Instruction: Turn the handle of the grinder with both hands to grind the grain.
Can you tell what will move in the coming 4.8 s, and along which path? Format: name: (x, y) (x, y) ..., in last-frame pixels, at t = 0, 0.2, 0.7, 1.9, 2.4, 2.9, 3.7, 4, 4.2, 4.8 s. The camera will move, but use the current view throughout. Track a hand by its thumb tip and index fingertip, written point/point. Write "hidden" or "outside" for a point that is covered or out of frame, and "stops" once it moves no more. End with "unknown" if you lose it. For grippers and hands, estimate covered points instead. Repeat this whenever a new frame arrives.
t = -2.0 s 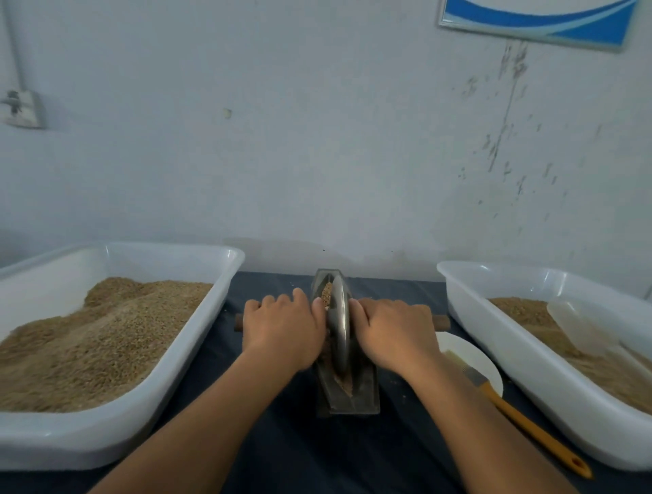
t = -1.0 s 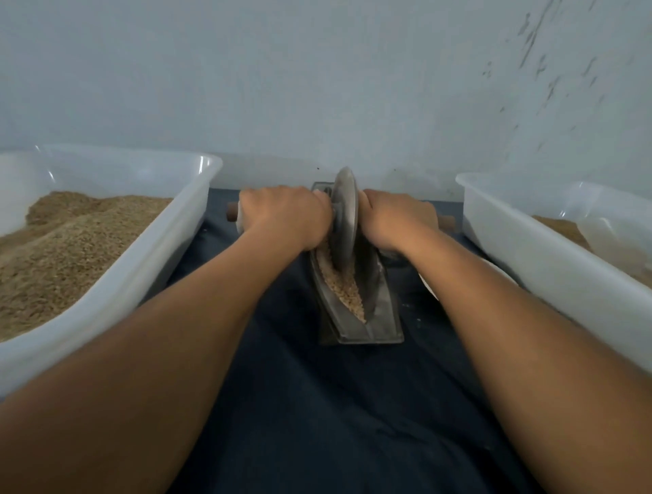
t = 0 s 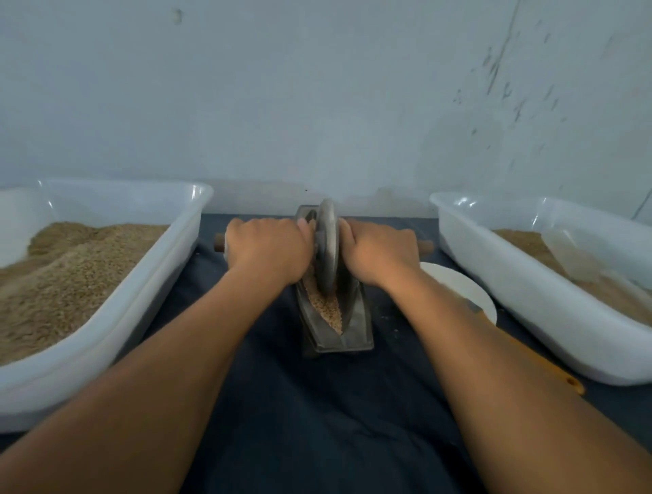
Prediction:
metal grinding wheel with wrapped wooden handles: (327, 244) (327, 251) (333, 262) (319, 239) (324, 257) (324, 260) (324, 238) (323, 239) (323, 246) (320, 264)
left hand: (298, 221)/(287, 243) (303, 229)/(287, 245) (315, 230)/(291, 253) (300, 222)/(288, 232) (310, 236)/(298, 242) (306, 233)/(294, 247) (300, 206)/(296, 225) (299, 209)/(293, 229) (296, 218)/(289, 237) (299, 242)/(290, 256)
right hand: (338, 216)/(338, 238) (339, 222)/(340, 246) (346, 228)/(360, 262) (342, 209)/(343, 230) (346, 227)/(342, 229) (346, 229)/(342, 244) (336, 208)/(337, 227) (338, 211)/(338, 231) (337, 214)/(342, 240) (338, 229)/(341, 255)

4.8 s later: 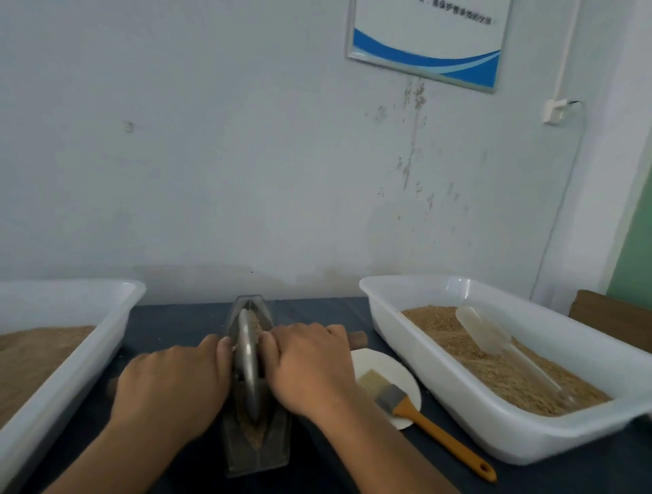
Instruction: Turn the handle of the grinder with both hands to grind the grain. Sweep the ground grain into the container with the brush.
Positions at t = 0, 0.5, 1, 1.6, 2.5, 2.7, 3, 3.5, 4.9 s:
metal grinding wheel with wrapped wooden handles: (249, 364) (261, 342) (262, 323) (261, 336) (261, 361) (262, 353) (256, 340) (257, 344) (158, 354)
left hand: (227, 344)/(219, 357) (228, 321)/(219, 339) (232, 299)/(226, 315) (227, 312)/(218, 330) (233, 343)/(229, 348) (237, 330)/(236, 325) (231, 312)/(228, 318) (219, 348)/(220, 334) (173, 394)/(169, 406)
right hand: (266, 328)/(273, 350) (269, 311)/(276, 328) (269, 293)/(273, 310) (270, 306)/(274, 319) (276, 333)/(279, 356) (275, 325)/(277, 345) (266, 309)/(268, 324) (276, 324)/(270, 321) (299, 313)/(301, 285)

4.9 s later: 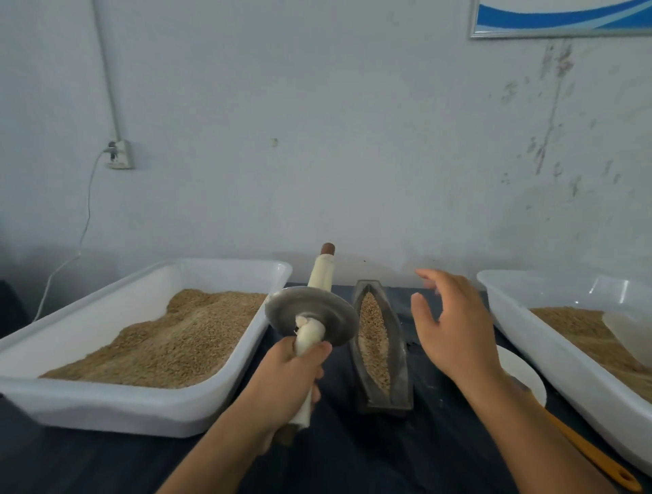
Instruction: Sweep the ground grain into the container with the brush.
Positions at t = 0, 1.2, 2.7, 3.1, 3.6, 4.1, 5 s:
metal grinding wheel with wrapped wooden handles: (312, 315) (304, 341) stops
orange-handled brush: (565, 431) (565, 431) (397, 279) (386, 309) (388, 285) (385, 284) (389, 294)
left hand: (325, 343)/(321, 351) (319, 371)/(302, 369) (397, 420)/(397, 383) (392, 410)/(391, 388) (391, 410)/(390, 393) (390, 407)/(389, 397) (388, 405)/(389, 395)
right hand: (417, 295)/(419, 272) outside (410, 282)/(410, 289) (390, 309)/(400, 322) (394, 280)/(407, 297) (396, 278)/(411, 295) (397, 287)/(417, 299)

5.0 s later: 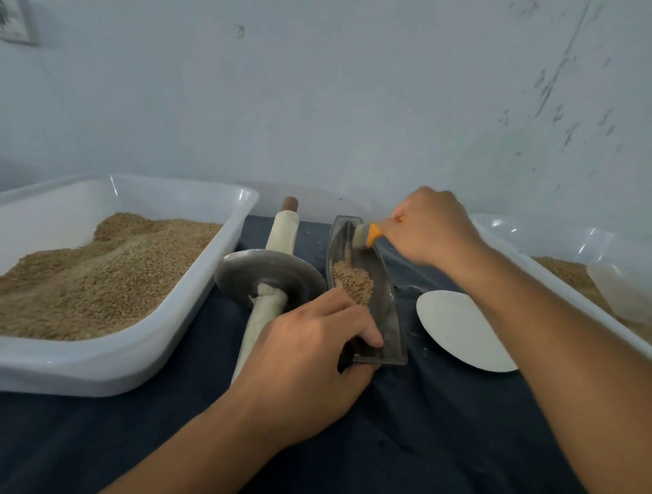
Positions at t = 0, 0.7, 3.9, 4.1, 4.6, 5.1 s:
orange-handled brush: (376, 231) (365, 257) hidden (399, 265) (398, 257) (408, 250)
left hand: (377, 360)/(380, 349) (364, 365)/(375, 351) unknown
right hand: (389, 222)/(413, 237) (374, 243)/(395, 252) unknown

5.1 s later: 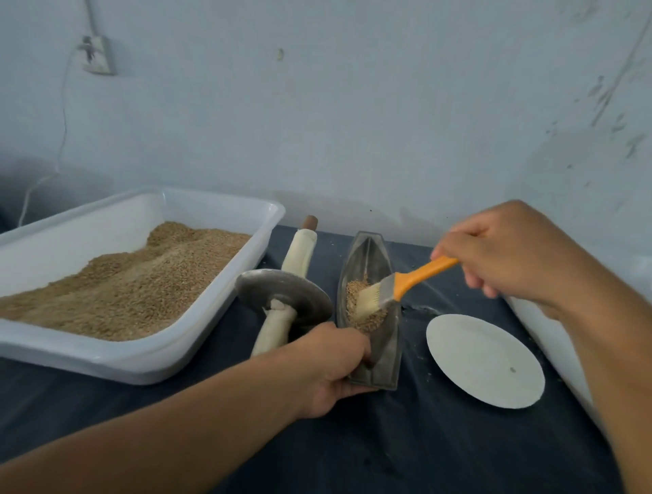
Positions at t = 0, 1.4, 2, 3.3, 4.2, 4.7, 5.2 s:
boat-shaped metal grinder trough: (368, 308) (126, 148) (93, 180) (120, 154) (140, 115) (152, 93) (385, 76)
orange-handled brush: (410, 279) (196, 127) (177, 167) (210, 182) (241, 129) (272, 159) (508, 8)
left hand: (366, 362)/(372, 338) (119, 171)/(126, 170) (44, 227)/(67, 212) (11, 111)/(70, 106) unknown
right hand: (445, 241)/(432, 257) (215, 88)/(230, 105) (196, 163)/(196, 173) (229, 181)/(223, 194) (212, 137)/(195, 171) (232, 148)/(210, 174) (458, 37)/(441, 50)

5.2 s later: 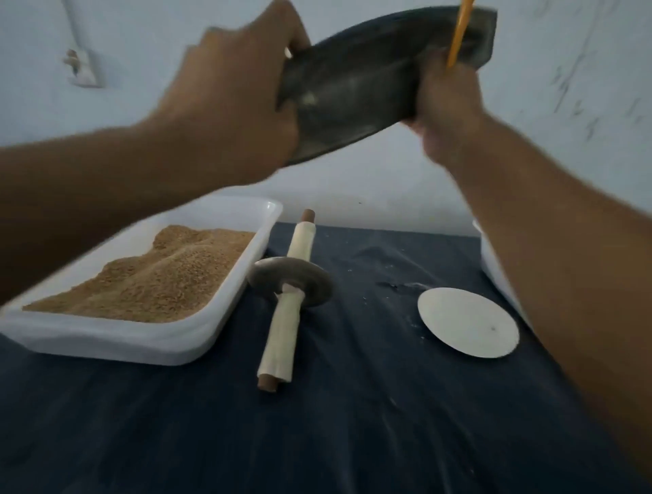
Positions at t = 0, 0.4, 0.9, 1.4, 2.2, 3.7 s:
metal grinding wheel with wrapped wooden handles: (291, 281) (291, 281) (291, 281) (291, 281) (291, 281) (368, 254)
boat-shaped metal grinder trough: (367, 84) (397, 251) (372, 283) (372, 277) stops
orange-handled brush: (463, 22) (391, 178) (349, 227) (380, 212) (474, 329) hidden
left hand: (295, 108)/(309, 51) (393, 288)/(391, 279) (377, 317)/(369, 299) (379, 319)/(372, 303) (289, 328)/(264, 303) (325, 253)/(332, 243)
right hand: (424, 47)/(411, 58) (400, 199)/(421, 218) (360, 242)/(378, 256) (379, 226)/(399, 252) (471, 343)/(503, 350) (440, 239)/(433, 243)

